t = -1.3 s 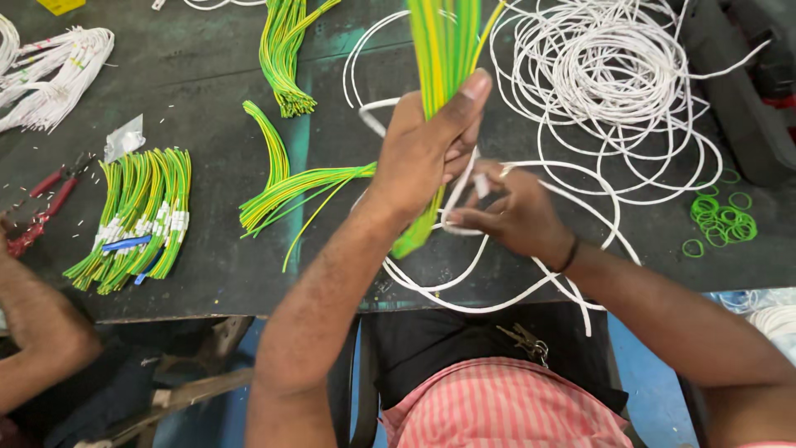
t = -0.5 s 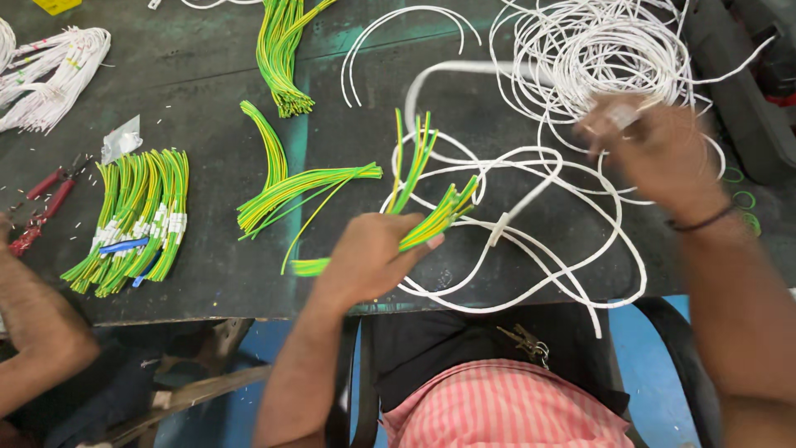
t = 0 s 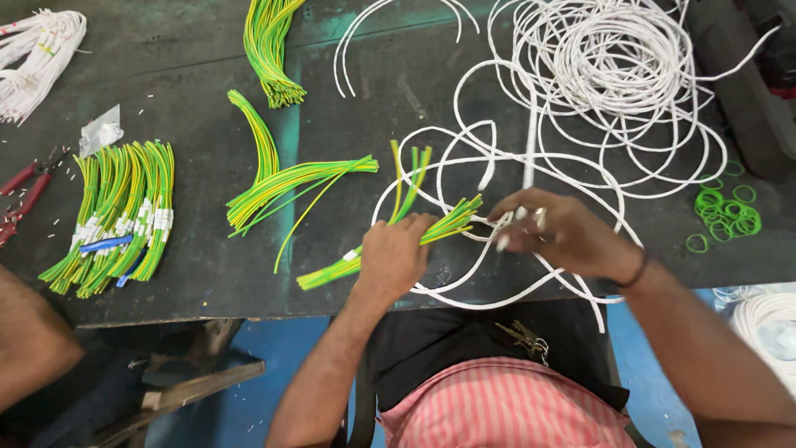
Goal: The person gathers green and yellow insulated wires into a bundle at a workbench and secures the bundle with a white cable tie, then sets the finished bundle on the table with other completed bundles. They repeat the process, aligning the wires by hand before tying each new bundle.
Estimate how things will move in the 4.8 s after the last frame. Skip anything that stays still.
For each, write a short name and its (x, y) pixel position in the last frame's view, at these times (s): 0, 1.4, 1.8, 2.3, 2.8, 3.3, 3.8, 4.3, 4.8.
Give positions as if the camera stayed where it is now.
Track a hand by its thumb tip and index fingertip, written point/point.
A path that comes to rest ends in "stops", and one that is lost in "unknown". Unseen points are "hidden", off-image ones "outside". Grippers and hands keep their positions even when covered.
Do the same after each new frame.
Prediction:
green and yellow wire bundle: (400, 236) (384, 219) (372, 218) (365, 221) (400, 224) (402, 228) (412, 234) (413, 234) (420, 243)
short white sleeve piece: (520, 215) (595, 188) hidden hidden hidden (460, 386) (523, 208) (513, 205) (512, 216)
left hand: (432, 241)/(437, 218) (412, 218)/(405, 211) (396, 217)/(395, 213) (388, 215)/(390, 210) (422, 228)/(420, 222) (432, 232)/(432, 222) (442, 237)/(437, 230) (444, 240)/(433, 236) (446, 249)/(441, 241)
right hand: (512, 235)/(506, 221) (531, 192)/(535, 158) (542, 221)/(530, 212) (589, 148)/(608, 137) (542, 222)/(549, 203) (485, 386)/(478, 374) (532, 221)/(523, 210) (525, 209)/(521, 200) (515, 220)/(514, 212)

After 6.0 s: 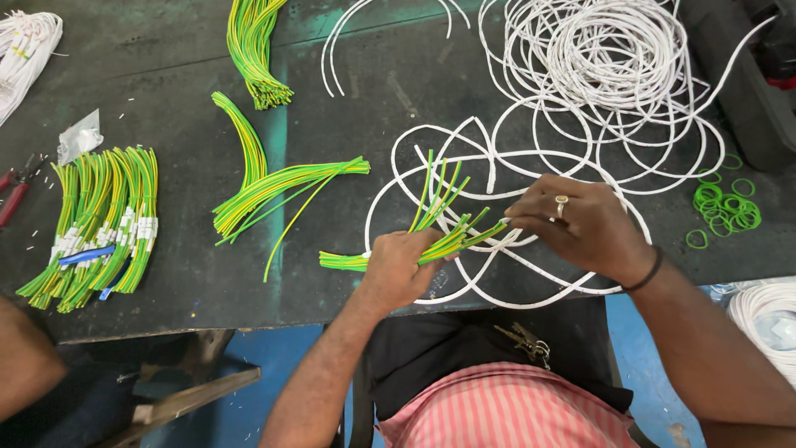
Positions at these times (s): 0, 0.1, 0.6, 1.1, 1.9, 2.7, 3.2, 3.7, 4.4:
short white sleeve piece: (510, 220) (513, 223) (512, 226) (501, 231) (513, 216) (514, 227) (519, 193) (518, 211) (509, 226)
right hand: (518, 226)/(514, 216) (521, 227)/(515, 216) (512, 232)/(506, 226) (516, 234)/(499, 228) (525, 216)/(524, 210) (515, 233)/(512, 226) (510, 221)/(497, 200) (517, 212)/(506, 200) (517, 226)/(512, 218)

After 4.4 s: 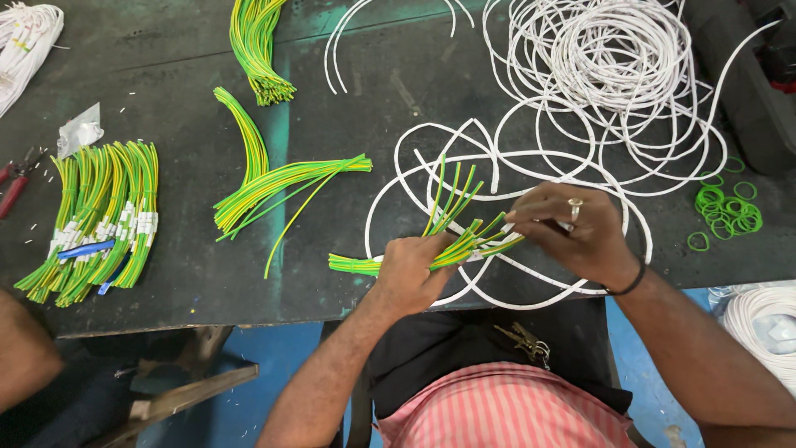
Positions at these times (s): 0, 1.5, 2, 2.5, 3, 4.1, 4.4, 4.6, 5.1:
left hand: (457, 264)/(458, 244) (457, 261)/(455, 244) (457, 267)/(456, 249) (454, 265)/(455, 239) (452, 269)/(464, 271) (459, 257)/(460, 245) (456, 259)/(463, 240) (463, 263)/(462, 246) (464, 258)/(465, 239)
right hand: (519, 226)/(514, 218) (519, 216)/(517, 204) (507, 238)/(505, 231) (483, 244)/(479, 247) (485, 226)/(481, 226) (503, 233)/(502, 224) (503, 230)/(499, 220) (494, 252)/(487, 242) (528, 219)/(524, 207)

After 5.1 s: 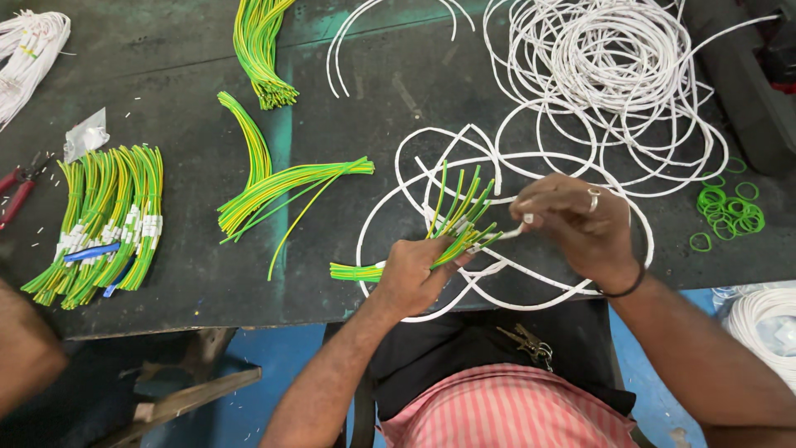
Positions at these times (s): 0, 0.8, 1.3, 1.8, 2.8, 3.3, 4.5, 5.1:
short white sleeve piece: (517, 228) (499, 233) (525, 215) (513, 224) hidden hidden hidden (507, 237)
left hand: (466, 256)/(468, 238) (472, 266)/(469, 252) (469, 259)/(457, 254) (473, 262)/(462, 256) (465, 262)/(467, 249) (456, 254)/(463, 255) (461, 250)/(458, 245) (451, 245)/(448, 247)
right hand: (531, 217)/(527, 204) (511, 238)/(507, 226) (521, 238)/(511, 212) (520, 229)/(523, 219) (490, 248)/(488, 244) (499, 223)/(497, 226) (492, 240)/(484, 223) (523, 231)/(522, 225)

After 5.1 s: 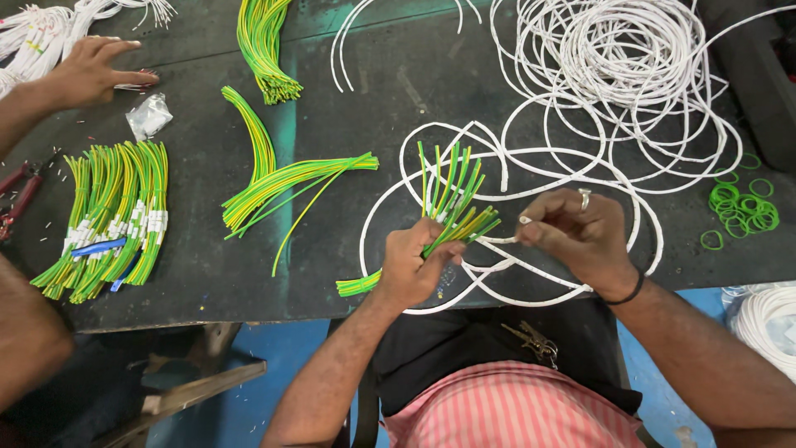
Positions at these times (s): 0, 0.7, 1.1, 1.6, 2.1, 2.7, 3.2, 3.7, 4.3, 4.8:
green and yellow wire bundle: (430, 239) (433, 240) (438, 245) (438, 242) (438, 243) (440, 245) (438, 243) (437, 244) (441, 248) (444, 249)
short white sleeve piece: (511, 234) (511, 215) (519, 215) (529, 216) (517, 220) (522, 216) (527, 212) (515, 216) (513, 226) (522, 220)
left hand: (454, 242)/(452, 244) (464, 247)/(449, 246) (468, 252)/(455, 249) (462, 249)/(457, 248) (466, 251)/(458, 250) (471, 255)/(461, 253) (462, 250)/(458, 248) (467, 251)/(462, 249) (473, 256)/(465, 252) (474, 255)/(465, 250)
right hand: (528, 228)/(526, 221) (518, 219)/(513, 208) (502, 243)/(503, 235) (539, 205)/(532, 185) (524, 223)/(519, 212) (499, 251)/(501, 236) (538, 211)/(528, 200) (520, 220)/(518, 209) (514, 234)/(513, 232) (497, 251)/(495, 236)

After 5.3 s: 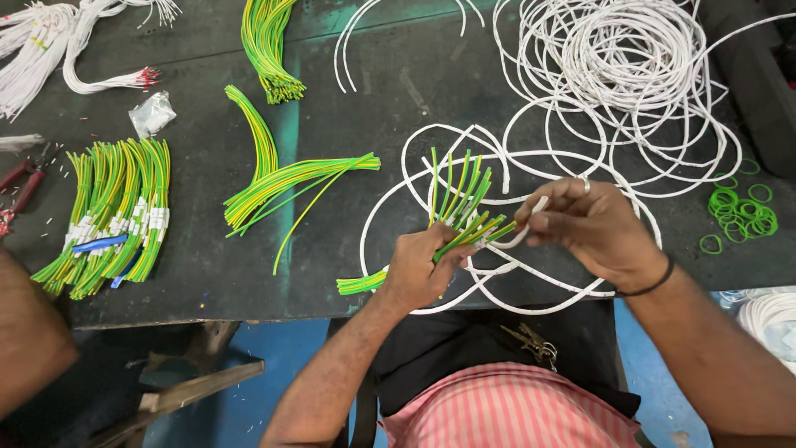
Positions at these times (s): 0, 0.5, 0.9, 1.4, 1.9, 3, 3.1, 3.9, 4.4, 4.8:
short white sleeve piece: (532, 217) (525, 222) (514, 223) (516, 228) (530, 227) (549, 206) (528, 219) (511, 226) (524, 215) (535, 205)
right hand: (539, 220)/(532, 204) (535, 216)/(535, 205) (525, 227)/(518, 216) (524, 234)/(523, 222) (528, 237)/(528, 214) (546, 216)/(542, 197) (546, 218)/(540, 202) (520, 229)/(511, 219) (516, 241)/(504, 244) (542, 219)/(523, 200)

